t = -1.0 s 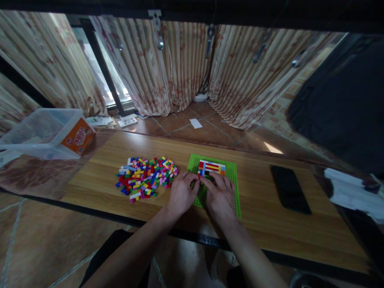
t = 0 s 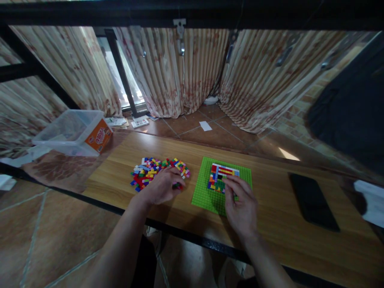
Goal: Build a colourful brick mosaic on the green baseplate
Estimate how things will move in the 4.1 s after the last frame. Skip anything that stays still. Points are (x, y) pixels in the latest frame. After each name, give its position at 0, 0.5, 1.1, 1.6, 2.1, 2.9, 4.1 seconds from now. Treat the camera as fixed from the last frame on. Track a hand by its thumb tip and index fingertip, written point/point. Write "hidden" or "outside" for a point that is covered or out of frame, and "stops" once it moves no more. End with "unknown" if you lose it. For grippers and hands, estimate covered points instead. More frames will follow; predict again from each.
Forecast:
red brick: hidden (192, 180) (211, 181) (211, 181) (210, 181) (212, 180) (214, 179)
left hand: (178, 190)/(185, 190) (193, 182)/(195, 186) (209, 183)/(212, 184) (208, 183)/(212, 181) (207, 184)/(214, 178) (207, 185)/(214, 176) (209, 190)/(211, 175)
right hand: (229, 187)/(221, 181) (237, 184)/(231, 180) (235, 184)/(228, 181) (222, 191)/(209, 181) (221, 194)/(210, 181) (228, 193)/(213, 179) (226, 195)/(215, 182)

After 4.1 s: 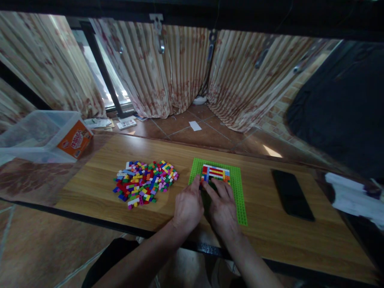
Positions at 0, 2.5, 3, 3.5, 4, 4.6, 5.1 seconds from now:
small pink brick: hidden hidden hidden hidden (183, 195) (211, 206) (231, 200)
left hand: (197, 192)/(199, 176) (180, 197)/(188, 181) (121, 164)/(121, 157) (123, 164)/(125, 159) (178, 197)/(184, 195) (211, 209)/(213, 209) (191, 185)/(193, 181)

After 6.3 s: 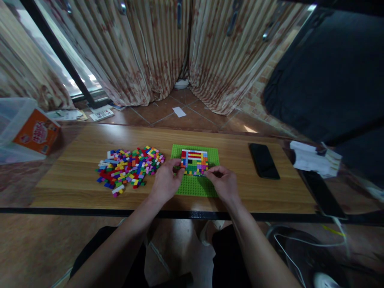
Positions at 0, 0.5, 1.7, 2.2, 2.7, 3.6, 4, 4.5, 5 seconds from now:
long white brick: (118, 190) (118, 190) hidden (117, 191) (142, 169) (144, 172) (138, 165) (156, 173) (194, 173)
left hand: (182, 169)/(183, 163) (180, 170)/(182, 162) (90, 148)/(92, 143) (103, 152)/(106, 149) (148, 171)/(149, 178) (145, 172)/(146, 177) (141, 169)/(140, 169) (160, 169)/(155, 179) (179, 165)/(180, 163)
right hand: (204, 171)/(206, 173) (218, 163)/(218, 169) (111, 208)/(113, 196) (119, 194)/(118, 185) (142, 180)/(138, 167) (148, 177)/(146, 168) (149, 180)/(144, 175) (160, 174)/(154, 173) (199, 172)/(197, 173)

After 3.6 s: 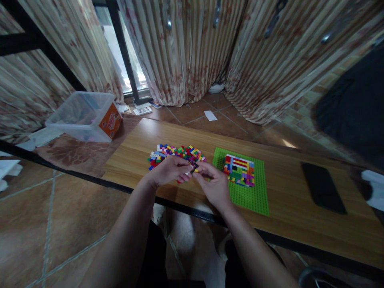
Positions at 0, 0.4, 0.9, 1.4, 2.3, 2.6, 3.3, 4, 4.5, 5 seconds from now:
long white brick: (193, 169) (188, 161) (206, 172) (240, 180) stops
left hand: (195, 169)/(193, 174) (191, 165)/(187, 165) (211, 169)/(203, 177) (225, 169)/(225, 167) (235, 175)/(228, 158) (234, 175)/(227, 159) (220, 170)/(224, 163) (199, 152)/(201, 148) (200, 154)/(203, 151) (202, 154)/(205, 152)
right hand: (195, 174)/(194, 165) (192, 177)/(188, 171) (209, 174)/(203, 172) (245, 180)/(243, 181) (245, 177)/(247, 181) (247, 177)/(248, 179) (259, 168)/(254, 168) (199, 181)/(193, 179) (200, 174)/(195, 176) (202, 174)/(197, 177)

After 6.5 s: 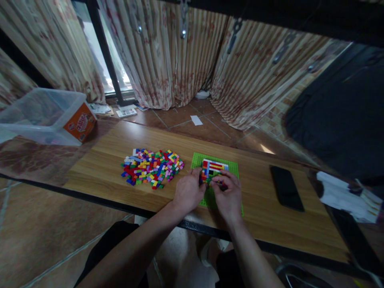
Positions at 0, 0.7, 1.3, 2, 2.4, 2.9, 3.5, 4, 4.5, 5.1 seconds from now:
small blue brick: hidden hidden hidden hidden hidden (189, 181) (209, 180) (206, 178) (205, 179) (203, 180)
left hand: (203, 184)/(201, 170) (209, 185)/(202, 170) (208, 186)/(202, 173) (167, 181)/(168, 179) (167, 180)/(170, 181) (188, 182)/(190, 185) (210, 182)/(210, 182) (204, 180)/(209, 170) (203, 180)/(209, 166) (198, 179)/(207, 166)
right hand: (215, 181)/(213, 181) (227, 173)/(223, 174) (224, 174)/(221, 175) (226, 170)/(223, 171) (225, 170)/(222, 171) (226, 169)/(222, 170) (226, 170)/(221, 171) (216, 178)/(218, 168) stops

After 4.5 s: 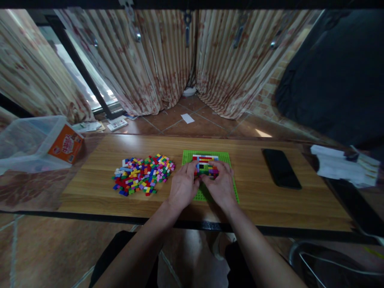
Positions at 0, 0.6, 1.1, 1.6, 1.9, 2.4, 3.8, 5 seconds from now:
tiny toy brick: hidden hidden hidden (159, 173) (182, 175) (198, 175) (196, 174) hidden
left hand: (196, 178)/(199, 163) (190, 178)/(196, 164) (159, 175)/(160, 174) (158, 175)/(159, 176) (180, 176)/(183, 178) (197, 177)/(199, 177) (194, 178)/(198, 173) (118, 169)/(122, 160)
right hand: (206, 175)/(207, 164) (205, 173)/(208, 165) (209, 169)/(210, 165) (209, 168)/(209, 166) (210, 168)/(208, 166) (210, 169)/(208, 166) (201, 172)/(206, 164) (206, 168)/(213, 160)

